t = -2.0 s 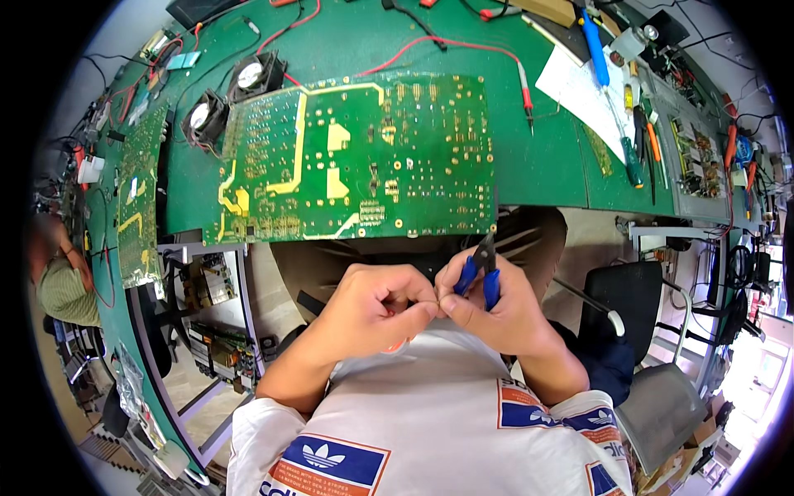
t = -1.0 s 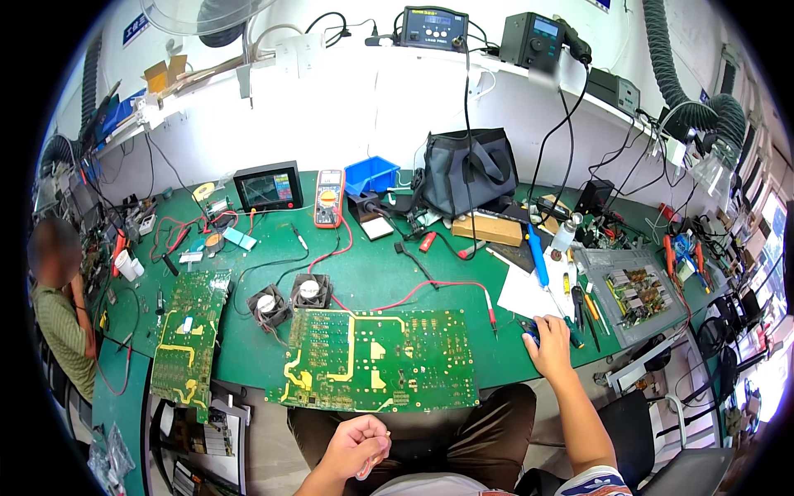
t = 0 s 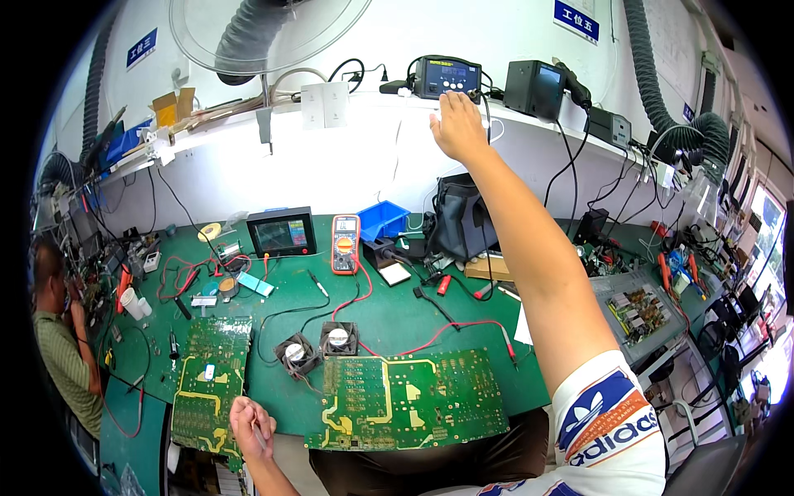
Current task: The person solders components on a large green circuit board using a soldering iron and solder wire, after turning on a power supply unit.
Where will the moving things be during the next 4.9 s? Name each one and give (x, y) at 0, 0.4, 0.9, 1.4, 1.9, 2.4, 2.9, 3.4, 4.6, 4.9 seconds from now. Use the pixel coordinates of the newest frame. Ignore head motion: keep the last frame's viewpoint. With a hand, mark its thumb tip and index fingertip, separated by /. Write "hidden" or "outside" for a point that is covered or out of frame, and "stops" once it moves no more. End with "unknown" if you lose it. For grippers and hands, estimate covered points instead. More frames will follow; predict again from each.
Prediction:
left hand: (247, 405)/(250, 405) (249, 402)/(253, 405) (251, 403)/(254, 406) (256, 404)/(257, 404) (257, 404)/(259, 406) (261, 405)/(262, 405) stops

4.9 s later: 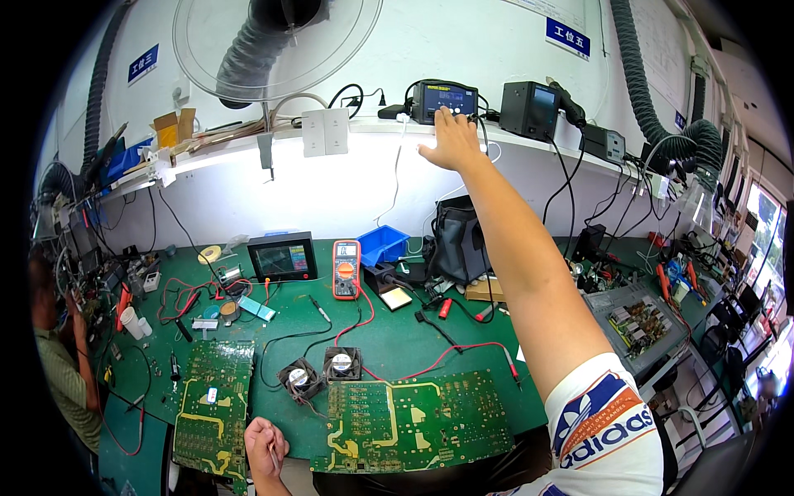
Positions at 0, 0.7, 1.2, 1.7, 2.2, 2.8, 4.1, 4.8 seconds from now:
black soldering iron: (406, 285) (406, 285) (406, 285) (406, 285) (406, 285) (402, 284) (431, 293) (430, 295)
right hand: (422, 148)/(442, 112) (422, 151)/(428, 131) (477, 276)/(470, 265) (474, 306)/(471, 298) (390, 295)/(397, 292) (404, 272)/(400, 275) (451, 279)/(443, 283) (435, 293)/(434, 288)

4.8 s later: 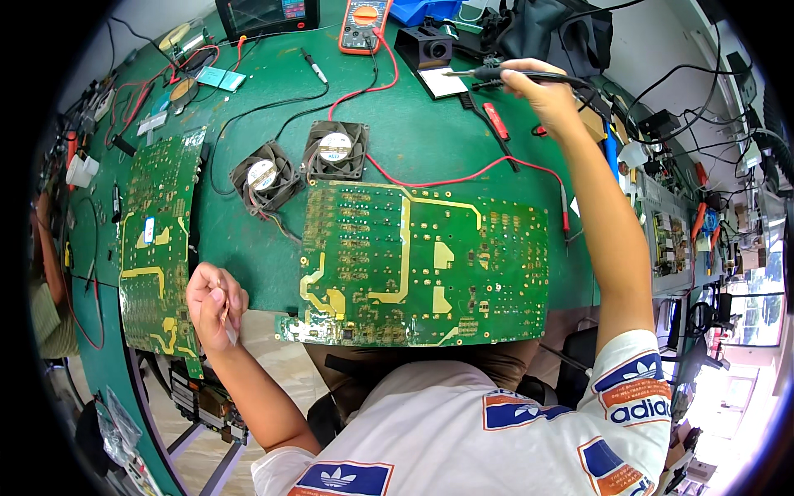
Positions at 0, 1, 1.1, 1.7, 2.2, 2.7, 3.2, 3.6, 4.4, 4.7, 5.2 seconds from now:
orange spool of copper desoldering braid: (230, 329) (230, 330) (230, 330) (227, 325) (261, 359) (358, 419) (468, 385) (505, 372) (482, 385) (483, 376) (492, 388)
black soldering iron: (515, 74) (499, 72) (499, 75) (641, 133) (642, 267) (600, 305) (609, 311) (587, 298) (571, 316) (581, 316) (577, 316)
left hand: (216, 287)/(218, 284) (214, 287)/(218, 285) (214, 288)/(217, 286) (212, 283)/(215, 281) (244, 309)/(240, 304) (357, 362)/(350, 362) (492, 339)/(487, 339) (522, 337)/(522, 335) (500, 394)/(499, 360) (494, 386)/(489, 354) (504, 399)/(505, 373)
right hand: (507, 75)/(504, 69) (484, 75)/(484, 69) (487, 75)/(487, 70) (659, 142)/(644, 131) (650, 277)/(644, 254) (601, 308)/(600, 289) (615, 323)/(610, 305) (554, 334)/(573, 316) (534, 358)/(560, 356) (540, 357)/(568, 354) (537, 354)/(564, 345)

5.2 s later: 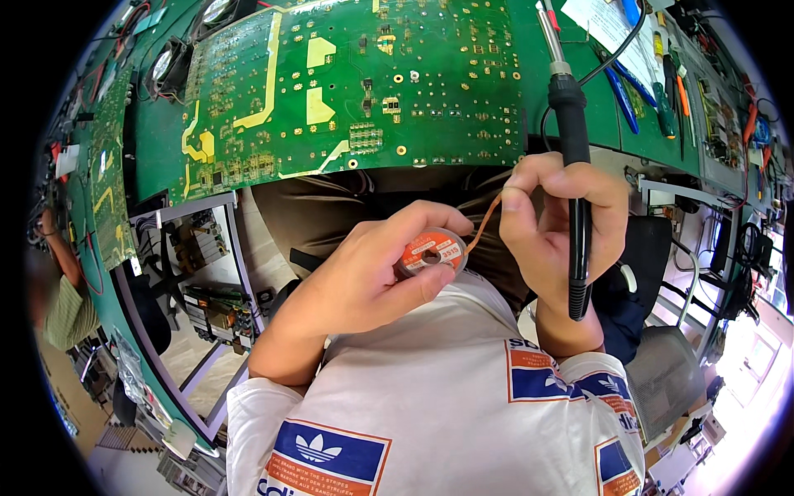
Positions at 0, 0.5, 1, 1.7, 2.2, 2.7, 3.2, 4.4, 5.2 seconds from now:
orange spool of copper desoldering braid: (432, 254) (426, 256) (372, 236) (340, 227) (342, 232) (336, 232) hidden (338, 237) (334, 236)
black soldering iron: (569, 114) (561, 125) (619, 165) (500, 194) (485, 193) (481, 195) (475, 196) (478, 198) (479, 202)
left hand: (454, 275)/(457, 230) (448, 267)/(450, 245) (402, 238)/(396, 227) (369, 219)/(367, 225) (368, 219)/(365, 226) (362, 224)/(358, 222) unknown
right hand: (504, 192)/(550, 171) (521, 226)/(552, 193) (707, 265)/(657, 168) (511, 230)/(538, 181) (493, 224)/(515, 182) (492, 231)/(512, 188) (486, 234)/(502, 194) (487, 238)/(501, 198) (488, 242)/(501, 202)

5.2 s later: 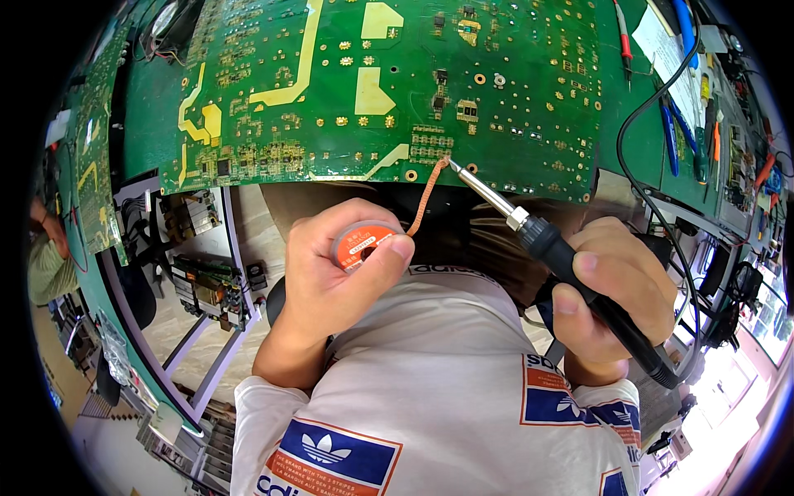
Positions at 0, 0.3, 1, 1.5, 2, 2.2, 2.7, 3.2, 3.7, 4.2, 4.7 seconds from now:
orange spool of copper desoldering braid: (368, 249) (372, 249) (370, 251) (371, 252) (372, 252) (371, 253) (376, 253) (387, 256) stops
left hand: (403, 240)/(394, 244) (406, 239)/(397, 242) (404, 242)/(398, 240) (401, 244)/(396, 239) (402, 244)/(396, 240) (402, 245)/(396, 240) (404, 246)/(399, 243) (423, 251)/(413, 253) (414, 246)/(405, 245) stops

